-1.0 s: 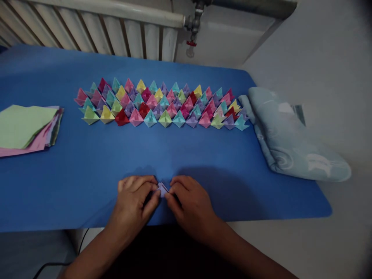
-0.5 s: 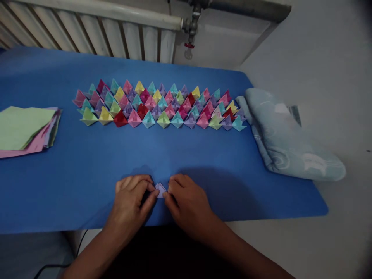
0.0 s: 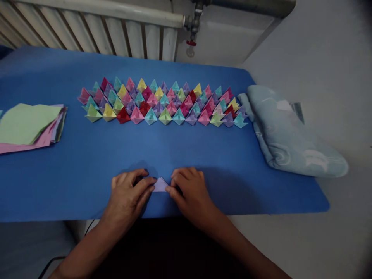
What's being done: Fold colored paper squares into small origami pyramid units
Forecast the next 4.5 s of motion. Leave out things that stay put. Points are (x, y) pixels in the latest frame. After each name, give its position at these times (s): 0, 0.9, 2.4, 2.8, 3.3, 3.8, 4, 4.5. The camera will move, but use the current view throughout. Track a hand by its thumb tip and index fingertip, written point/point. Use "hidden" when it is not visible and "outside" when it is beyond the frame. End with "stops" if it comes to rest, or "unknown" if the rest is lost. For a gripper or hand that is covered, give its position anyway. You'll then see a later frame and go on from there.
lavender folded origami paper: (160, 185) (161, 184) (159, 184) (162, 189) (158, 181) (158, 188) (160, 187) (166, 177)
left hand: (151, 186)/(155, 180) (149, 199)/(165, 189) (152, 187)/(155, 176) (158, 185)/(165, 174) (156, 180)/(154, 171) (155, 187)/(158, 179) (158, 187)/(157, 177) (164, 184)/(155, 170)
right hand: (168, 185)/(172, 188) (171, 185)/(171, 187) (168, 185)/(167, 189) (169, 184)/(167, 187) (170, 183)/(167, 180) (162, 188)/(161, 184) (166, 185)/(162, 181) (170, 180)/(163, 176)

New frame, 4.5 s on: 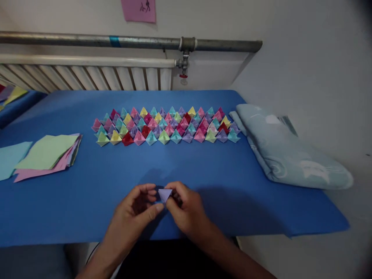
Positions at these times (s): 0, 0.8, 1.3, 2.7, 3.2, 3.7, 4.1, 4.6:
lavender folded origami paper: (164, 195) (157, 192) (158, 195) (163, 204) (157, 193) (163, 197) (166, 199) (166, 199)
left hand: (162, 202)/(154, 189) (160, 198)/(155, 189) (156, 199)/(155, 193) (168, 209)/(164, 222) (161, 198)/(156, 214) (155, 203)/(158, 202) (160, 207)/(167, 198) (162, 205)/(167, 198)
right hand: (168, 198)/(162, 194) (165, 194)/(155, 193) (167, 195)/(158, 196) (163, 193)/(166, 203) (170, 193)/(165, 190) (168, 198)/(162, 200) (173, 208)/(166, 202) (172, 205)/(168, 204)

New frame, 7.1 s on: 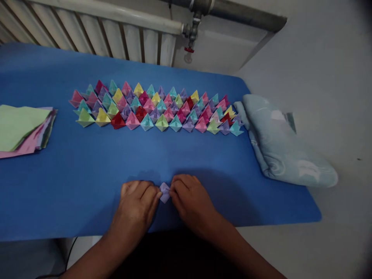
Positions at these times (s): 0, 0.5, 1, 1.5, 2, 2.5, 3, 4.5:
lavender folded origami paper: (164, 192) (164, 190) (164, 191) (163, 191) (163, 192) (163, 191) (162, 191) (161, 204)
left hand: (159, 192)/(160, 196) (159, 189)/(159, 193) (157, 188)/(157, 188) (154, 189)/(152, 189) (155, 189)/(150, 190) (159, 185)/(153, 185) (159, 184)/(152, 184) (154, 201)/(153, 202)
right hand: (172, 188)/(171, 193) (169, 186)/(172, 191) (169, 186)/(173, 189) (167, 185)/(172, 187) (167, 185)/(174, 187) (171, 185)/(178, 188) (167, 187)/(175, 188) (170, 200)/(172, 194)

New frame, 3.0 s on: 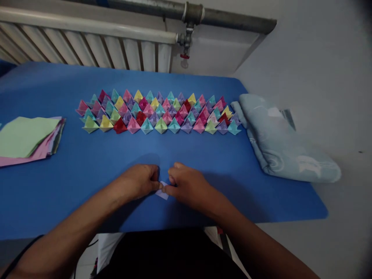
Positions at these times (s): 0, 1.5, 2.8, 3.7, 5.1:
lavender folded origami paper: (163, 191) (161, 202) (167, 185) stops
left hand: (159, 184)/(153, 184) (154, 199)/(154, 200) (160, 190)/(165, 190) (158, 193)/(166, 189) (163, 181)/(159, 187)
right hand: (167, 187)/(175, 187) (170, 199)/(171, 193) (176, 187)/(171, 189) (174, 189)/(169, 189) (172, 181)/(173, 184)

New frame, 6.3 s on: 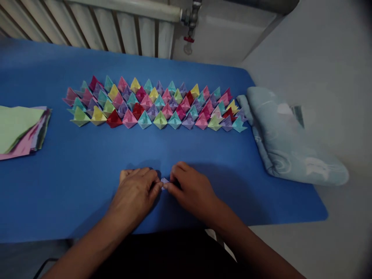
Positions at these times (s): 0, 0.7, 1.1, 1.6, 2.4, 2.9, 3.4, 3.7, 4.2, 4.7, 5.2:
left hand: (161, 182)/(157, 186) (148, 198)/(161, 189) (145, 200)/(161, 188) (145, 201)/(160, 190) (156, 193)/(169, 187) (153, 198)/(171, 188) (151, 200)/(168, 188) (149, 200)/(165, 188) (149, 200)/(162, 188) (150, 201)/(161, 190) (145, 197)/(155, 185)
right hand: (166, 183)/(171, 184) (163, 183)/(172, 185) (164, 183)/(170, 182) (164, 184)/(167, 183) (174, 184)/(176, 181) (174, 182)/(175, 181) (173, 182)/(173, 182) (169, 183)/(171, 180) (167, 183)/(171, 181) (167, 186)/(167, 180) (164, 187)/(164, 188)

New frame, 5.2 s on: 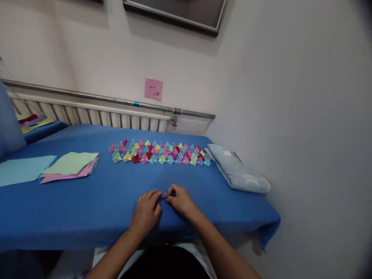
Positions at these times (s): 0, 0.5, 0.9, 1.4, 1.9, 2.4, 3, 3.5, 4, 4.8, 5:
lavender folded origami paper: (164, 196) (164, 201) (164, 200) (165, 199) (164, 199) (165, 203) (164, 204) (162, 207) (164, 205) (161, 204) (161, 204)
left hand: (156, 202)/(163, 193) (162, 200)/(163, 203) (160, 201)/(162, 202) (161, 201)/(163, 201) (160, 199)/(161, 202) (162, 204)/(157, 212) (160, 200)/(161, 199) (158, 206)/(161, 204) (163, 207)/(163, 207) (155, 199)/(156, 203) (155, 202)/(157, 202)
right hand: (167, 197)/(168, 197) (167, 202)/(165, 196) (165, 201)/(166, 205) (166, 199)/(164, 200) (167, 199)/(165, 203) (166, 206)/(165, 206) (168, 205)/(164, 204) (169, 208)/(164, 206) (166, 205)/(163, 207) (170, 199)/(169, 203) (170, 199)/(169, 203)

